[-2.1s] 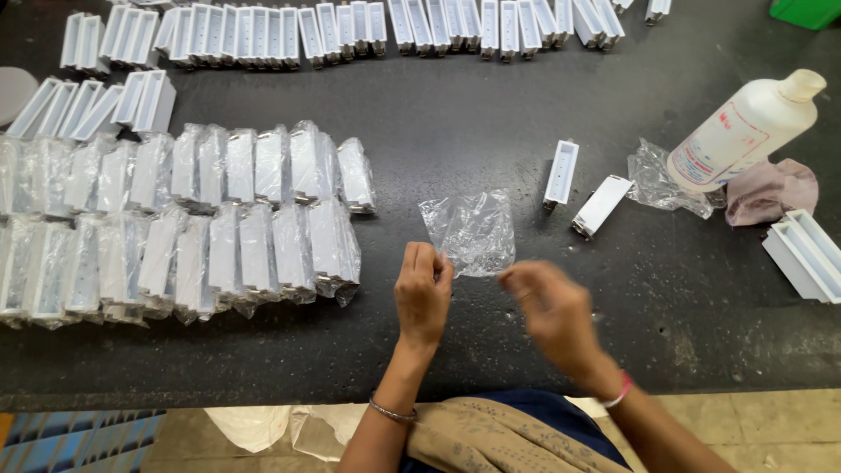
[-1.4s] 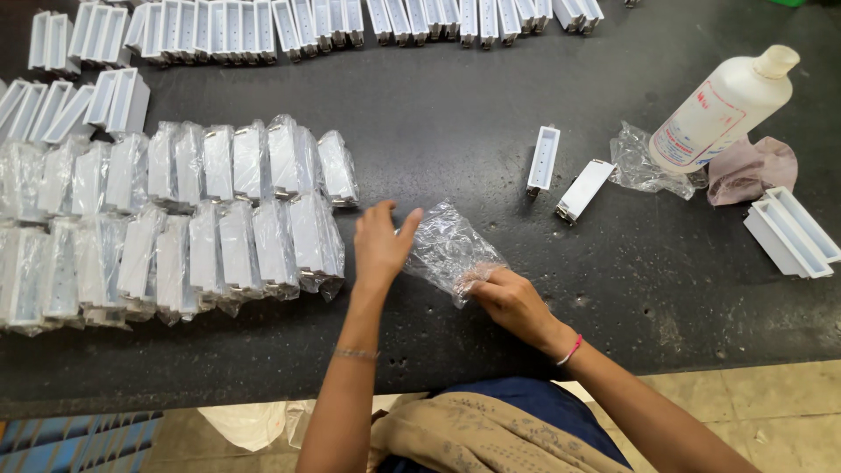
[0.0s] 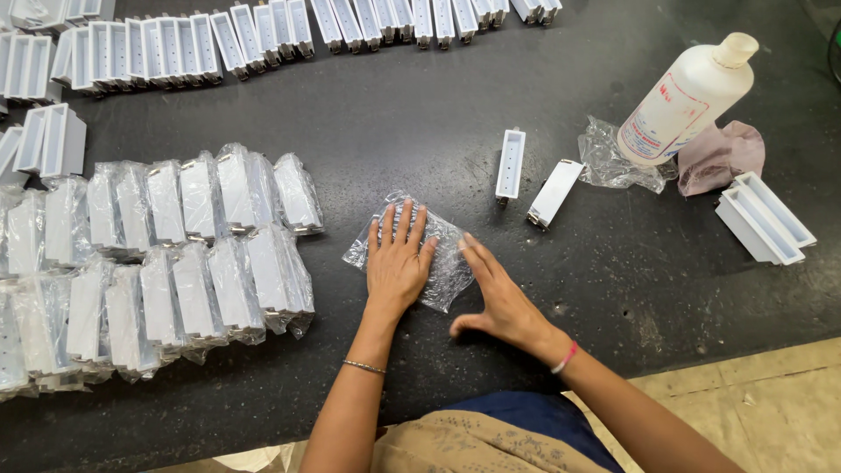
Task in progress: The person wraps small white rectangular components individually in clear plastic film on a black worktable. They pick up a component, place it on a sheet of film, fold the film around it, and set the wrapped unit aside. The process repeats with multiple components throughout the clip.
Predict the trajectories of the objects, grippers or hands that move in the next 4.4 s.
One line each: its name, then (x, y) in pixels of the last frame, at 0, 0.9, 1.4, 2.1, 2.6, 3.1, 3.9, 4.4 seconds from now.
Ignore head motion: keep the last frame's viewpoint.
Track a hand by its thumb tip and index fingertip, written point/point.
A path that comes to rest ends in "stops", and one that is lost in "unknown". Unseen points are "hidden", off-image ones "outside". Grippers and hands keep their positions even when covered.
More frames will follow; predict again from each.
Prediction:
clear plastic film sheet: (420, 255) (422, 254) (412, 248) (445, 259) (441, 278) (435, 275) (471, 281) (476, 287)
white rectangular component: (510, 166) (510, 166) (499, 167) (496, 270) (444, 269) (443, 265) (448, 273) (449, 277)
left hand: (435, 240)/(422, 207) (440, 238)/(421, 205) (464, 279)/(448, 239) (498, 276)/(486, 245) (506, 300)/(497, 264) (504, 299)/(495, 263) (409, 261)/(407, 243) (421, 257)/(466, 230)
right hand: (450, 331)/(464, 240) (486, 265)/(489, 267) (507, 182)/(515, 185) (524, 284)/(514, 286) (487, 292)/(480, 291) (487, 296)/(477, 291) unknown

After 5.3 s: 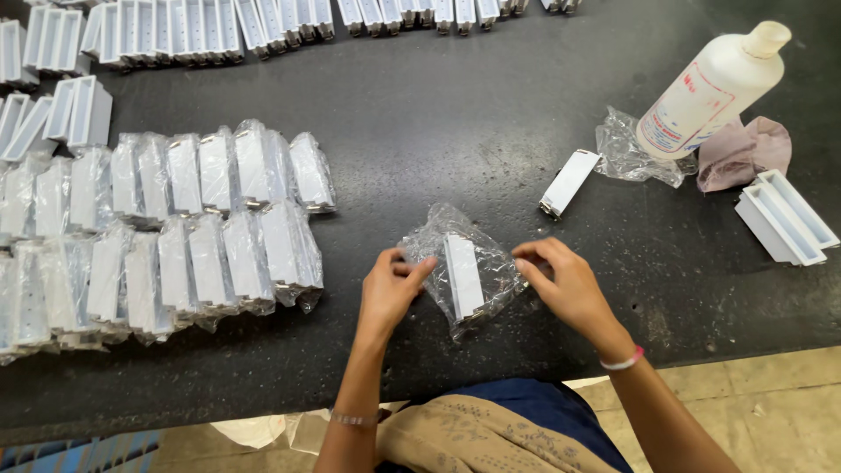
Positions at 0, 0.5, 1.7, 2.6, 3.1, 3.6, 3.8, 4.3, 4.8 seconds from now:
clear plastic film sheet: (460, 269) (467, 272) (474, 302) (466, 319) (472, 324) (474, 336) stops
white rectangular component: (463, 276) (469, 275) (473, 312) (470, 332) (474, 337) (475, 346) stops
left hand: (432, 261)/(402, 254) (451, 239)/(447, 240) (472, 292)/(458, 264) (476, 296)/(474, 278) (477, 305)/(475, 296) (477, 319)/(472, 308) (479, 322)/(468, 310) (481, 324)/(464, 308) (481, 321)/(469, 298)
right hand: (521, 266)/(519, 255) (486, 235)/(479, 228) (485, 293)/(472, 267) (484, 293)/(477, 263) (481, 275)/(478, 276) (487, 299)/(477, 294) (484, 314)/(471, 297) (489, 326)/(463, 303) (493, 315)/(481, 303)

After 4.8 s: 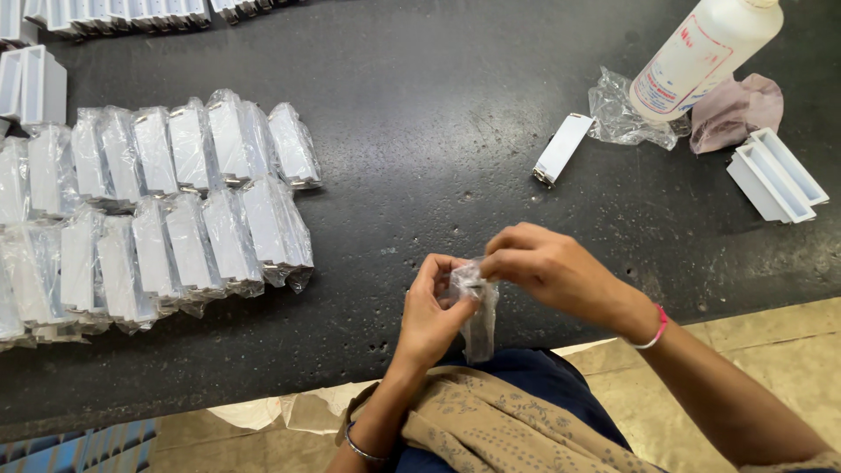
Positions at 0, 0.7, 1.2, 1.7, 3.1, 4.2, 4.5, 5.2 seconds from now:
clear plastic film sheet: (477, 309) (481, 308) (479, 308) (479, 309) (470, 319) (468, 325) (468, 327) (459, 326)
white rectangular component: (478, 317) (481, 318) (479, 315) (480, 319) (474, 327) (472, 335) (474, 333) (459, 332)
left hand: (481, 291)/(468, 269) (490, 295)/(476, 270) (481, 296)/(470, 274) (486, 295)/(457, 262) (464, 299)/(457, 288) (473, 305)/(463, 291) (467, 306)/(460, 292) (448, 305)/(436, 268)
right hand: (494, 283)/(481, 272) (494, 284)/(491, 277) (508, 267)/(495, 251) (494, 286)/(471, 266) (470, 295)/(470, 287) (490, 318)/(464, 299) (476, 311)/(471, 302) (465, 299)/(467, 296)

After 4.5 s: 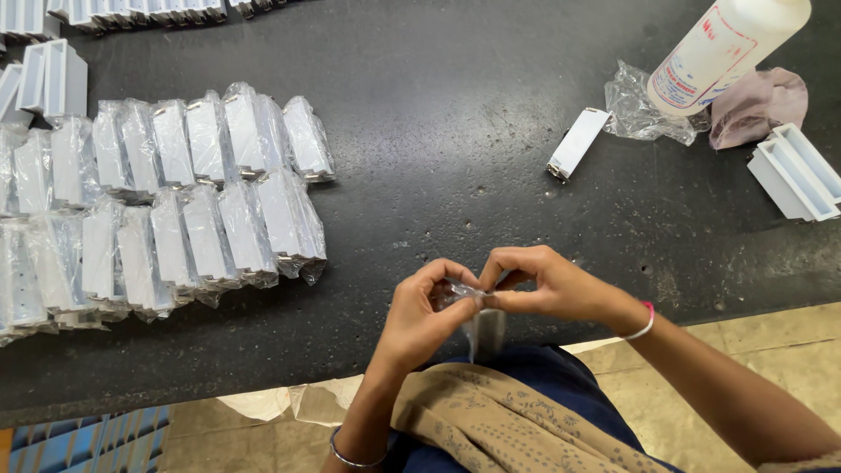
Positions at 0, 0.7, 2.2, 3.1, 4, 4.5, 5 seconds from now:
clear plastic film sheet: (482, 319) (475, 317) (478, 321) (479, 314) (292, 100) (287, 97) (286, 114)
white rectangular component: (488, 326) (475, 323) (480, 325) (479, 314) (292, 100) (287, 100) (286, 119)
left hand: (481, 298)/(474, 284) (462, 297)/(450, 260) (471, 293)/(459, 284) (468, 331)/(454, 268) (318, 128)/(256, 83) (355, 138)/(302, 71) (651, 173)/(668, 134)
right hand: (490, 303)/(485, 295) (479, 291)/(480, 288) (486, 295)/(480, 293) (493, 309)/(498, 301) (557, 314)/(549, 296) (596, 297)/(591, 284) (768, 150)/(825, 109)

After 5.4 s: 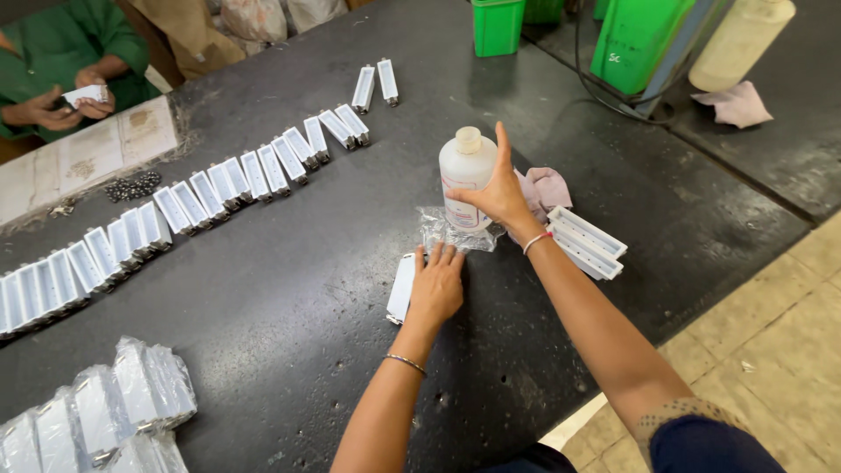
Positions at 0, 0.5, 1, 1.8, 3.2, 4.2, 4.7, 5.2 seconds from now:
clear plastic film sheet: (455, 231) (455, 328) (385, 414) (359, 453) (332, 433) (340, 408) (327, 398) (321, 398)
white plastic bottle with red label: (468, 181) (481, 169) stops
left hand: (454, 276)/(460, 250) (448, 397)/(443, 354) outside/(359, 466) outside (219, 447)/(231, 447) outside/(263, 462) outside outside
right hand: (448, 193)/(502, 121) (486, 211)/(507, 177) (386, 451)/(393, 426) (336, 443)/(332, 439) (343, 464)/outside outside/(320, 402) (317, 466)/(312, 395) (309, 471)/(305, 392)

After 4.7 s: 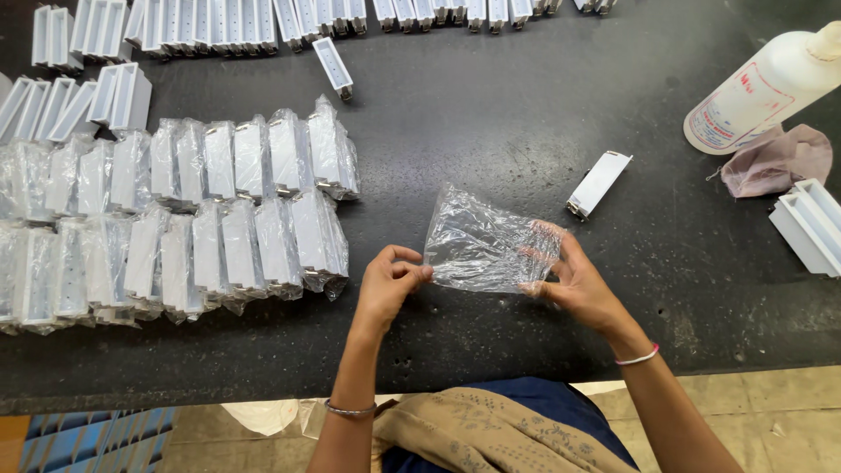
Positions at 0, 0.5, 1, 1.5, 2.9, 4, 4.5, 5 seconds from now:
clear plastic film sheet: (489, 243) (480, 241) (459, 237) (463, 235) (477, 227) (493, 240) (503, 253) (502, 249)
white rectangular component: (598, 183) (598, 183) (598, 183) (598, 183) (538, 276) (478, 227) (475, 242) (485, 259)
left hand: (430, 267)/(421, 259) (409, 258)/(409, 260) (454, 219)/(439, 187) (461, 222)/(440, 187) (520, 250)/(511, 220) (518, 247)/(516, 214) (490, 213)/(517, 208) (472, 242)/(460, 230)
right hand: (526, 286)/(533, 226) (520, 286)/(529, 220) (484, 270)/(490, 206) (495, 290)/(502, 254) (578, 290)/(575, 301) (537, 283)/(530, 270) (525, 341)/(503, 323) (551, 283)/(535, 267)

